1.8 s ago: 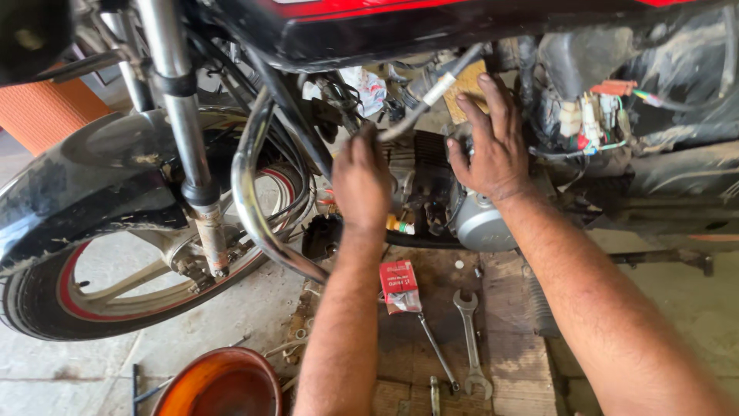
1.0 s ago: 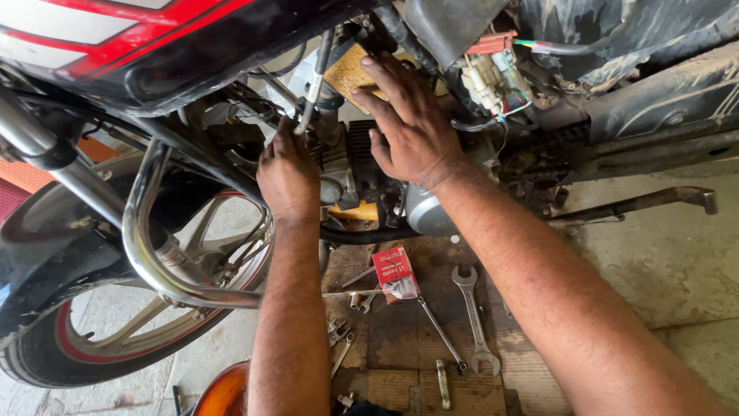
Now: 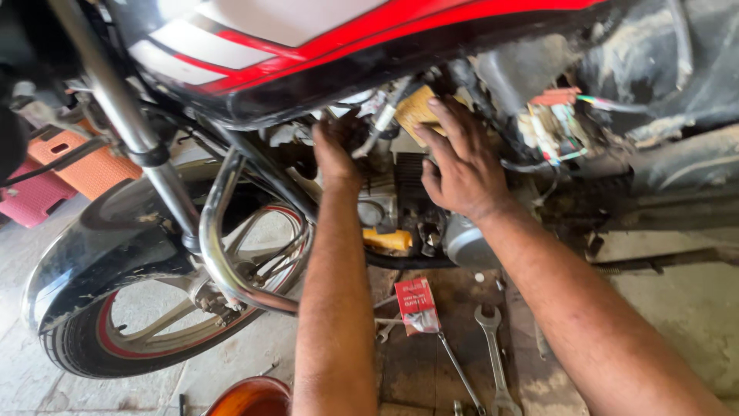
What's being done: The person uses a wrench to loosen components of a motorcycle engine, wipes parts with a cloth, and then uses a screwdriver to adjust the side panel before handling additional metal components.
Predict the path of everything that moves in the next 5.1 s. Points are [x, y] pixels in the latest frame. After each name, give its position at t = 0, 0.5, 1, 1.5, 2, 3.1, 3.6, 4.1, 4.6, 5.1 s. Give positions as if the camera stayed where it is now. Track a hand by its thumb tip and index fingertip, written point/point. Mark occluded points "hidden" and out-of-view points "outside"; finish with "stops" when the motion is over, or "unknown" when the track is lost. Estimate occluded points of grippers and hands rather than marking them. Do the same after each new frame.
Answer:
left hand: [319, 122]/[353, 109] [324, 116]/[356, 113] [327, 117]/[353, 116] [325, 126]/[357, 121] [339, 130]/[354, 126] [343, 137]/[351, 133] [347, 137]/[355, 131] [344, 131]/[350, 122] [360, 96]/[361, 90] [374, 73]/[371, 59]
right hand: [429, 161]/[421, 127] [424, 162]/[416, 128] [423, 164]/[414, 128] [419, 161]/[425, 114] [421, 164]/[441, 105] [416, 117]/[430, 110] [410, 121]/[431, 108] [406, 129]/[437, 102] [405, 131]/[440, 105] [412, 131]/[446, 103]

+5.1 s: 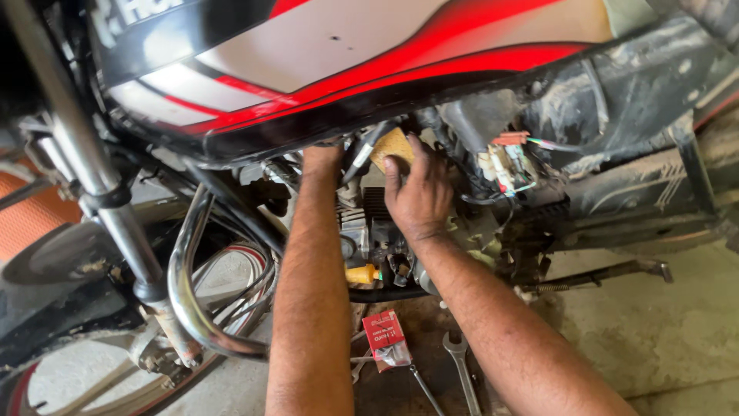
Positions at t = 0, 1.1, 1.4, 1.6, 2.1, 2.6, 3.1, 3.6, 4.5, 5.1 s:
left hand: [340, 110]/[336, 97] [340, 120]/[344, 112] [341, 119]/[345, 109] [348, 118]/[346, 114] [359, 116]/[358, 102] [353, 120]/[354, 105] [354, 107]/[350, 103] [358, 113]/[358, 110] [331, 127]/[327, 114] [314, 191]/[306, 173]
right hand: [386, 161]/[415, 136] [392, 156]/[420, 127] [360, 167]/[380, 121] [356, 154]/[355, 126] [349, 174]/[370, 128] [355, 166]/[392, 125] [354, 170]/[382, 123] [352, 170]/[372, 110] [345, 160]/[355, 113] [432, 293]/[440, 249]

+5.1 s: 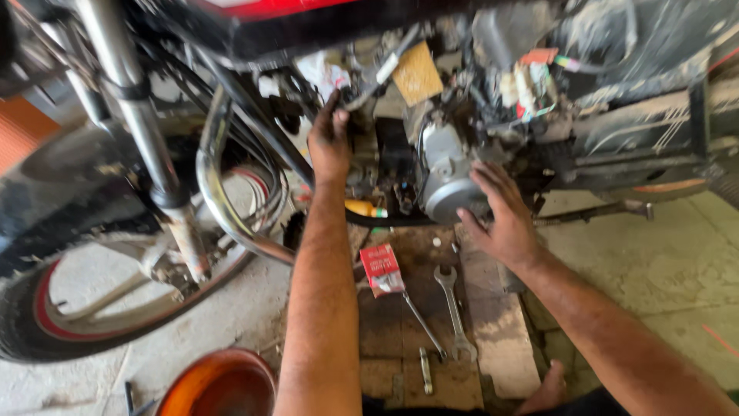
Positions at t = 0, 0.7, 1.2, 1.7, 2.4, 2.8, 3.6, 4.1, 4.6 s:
black sprocket cover: [296, 231] [296, 231] [296, 231] [296, 231] [304, 221] [344, 257] [493, 307] [533, 262] [591, 195]
left hand: [344, 111]/[335, 92] [409, 199]/[385, 165] [382, 321]/[377, 316] [325, 267]/[319, 274] [288, 239]/[287, 245] [305, 273]/[303, 284] [417, 297]/[400, 298] [449, 289]/[432, 260] [514, 230]/[496, 202]
right hand: [459, 212]/[472, 169] [450, 241]/[461, 190] [455, 228]/[463, 172] [451, 239]/[469, 175] [449, 248]/[463, 188] [430, 245]/[438, 195] [443, 319]/[453, 297] [505, 267]/[503, 263] [559, 215]/[561, 214]

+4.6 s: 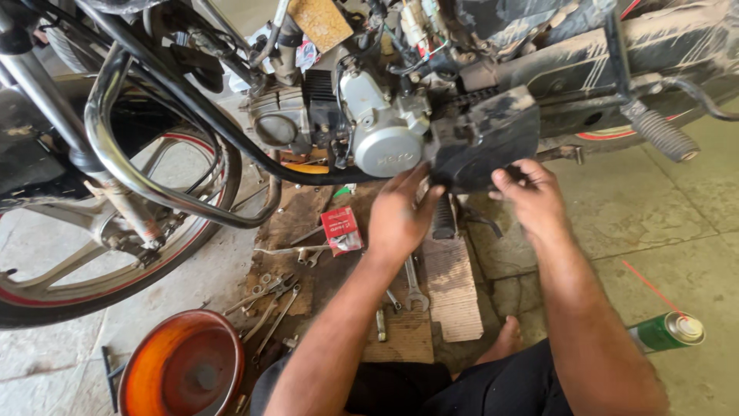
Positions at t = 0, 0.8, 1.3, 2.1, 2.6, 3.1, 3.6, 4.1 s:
black sprocket cover: [483, 141] [477, 111] [475, 107] [472, 123] [470, 136] [470, 131] [470, 126] [480, 110]
left hand: [438, 189]/[420, 161] [438, 144]/[429, 104] [449, 134]/[432, 84] [444, 144]/[431, 104] [435, 134]/[433, 126] unknown
right hand: [497, 173]/[500, 171] [480, 138]/[493, 135] [482, 133]/[515, 134] [481, 149]/[501, 143] [494, 195]/[501, 193] [414, 265]/[417, 266] [428, 256]/[433, 259] [508, 169]/[507, 163]

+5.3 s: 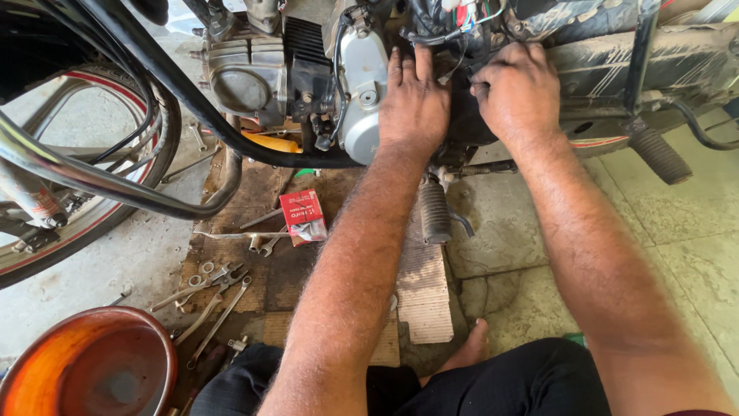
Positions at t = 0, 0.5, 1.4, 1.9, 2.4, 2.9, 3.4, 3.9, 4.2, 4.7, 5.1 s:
black sprocket cover: [464, 104] [465, 104] [460, 116] [468, 117] [459, 124] [468, 105] [471, 91] hidden hidden hidden hidden
orange plastic bowl: [90, 372] [90, 372] [90, 372] [90, 372] [90, 372] [90, 372] [90, 372] [90, 372] [105, 382] [77, 408] [64, 393]
left hand: [444, 87]/[429, 73] [442, 89]/[436, 74] [434, 98]/[435, 97] [448, 89]/[443, 81] [444, 88]/[439, 75] [441, 92]/[432, 82] [446, 88]/[439, 81] [265, 275]/[252, 238] outside outside outside

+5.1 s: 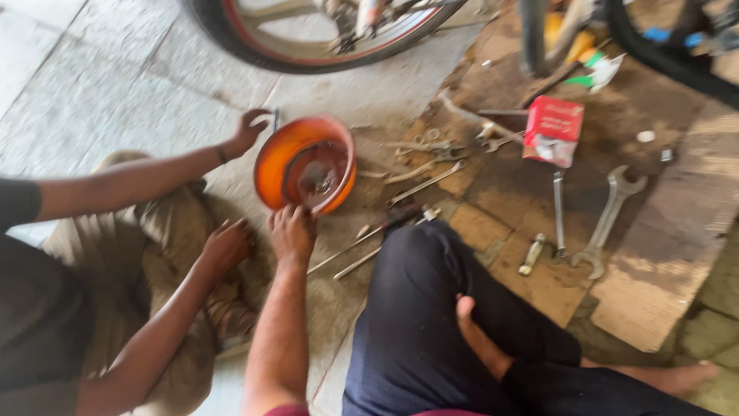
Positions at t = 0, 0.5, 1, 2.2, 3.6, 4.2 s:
orange plastic bowl: [305, 168] [298, 170] [290, 177] stops
left hand: [317, 215]/[308, 213] [326, 194]/[304, 184] [411, 156]/[427, 156] [485, 227]/[477, 208] outside outside
right hand: [704, 192]/[712, 180] outside [690, 193]/outside [675, 200]/outside outside outside

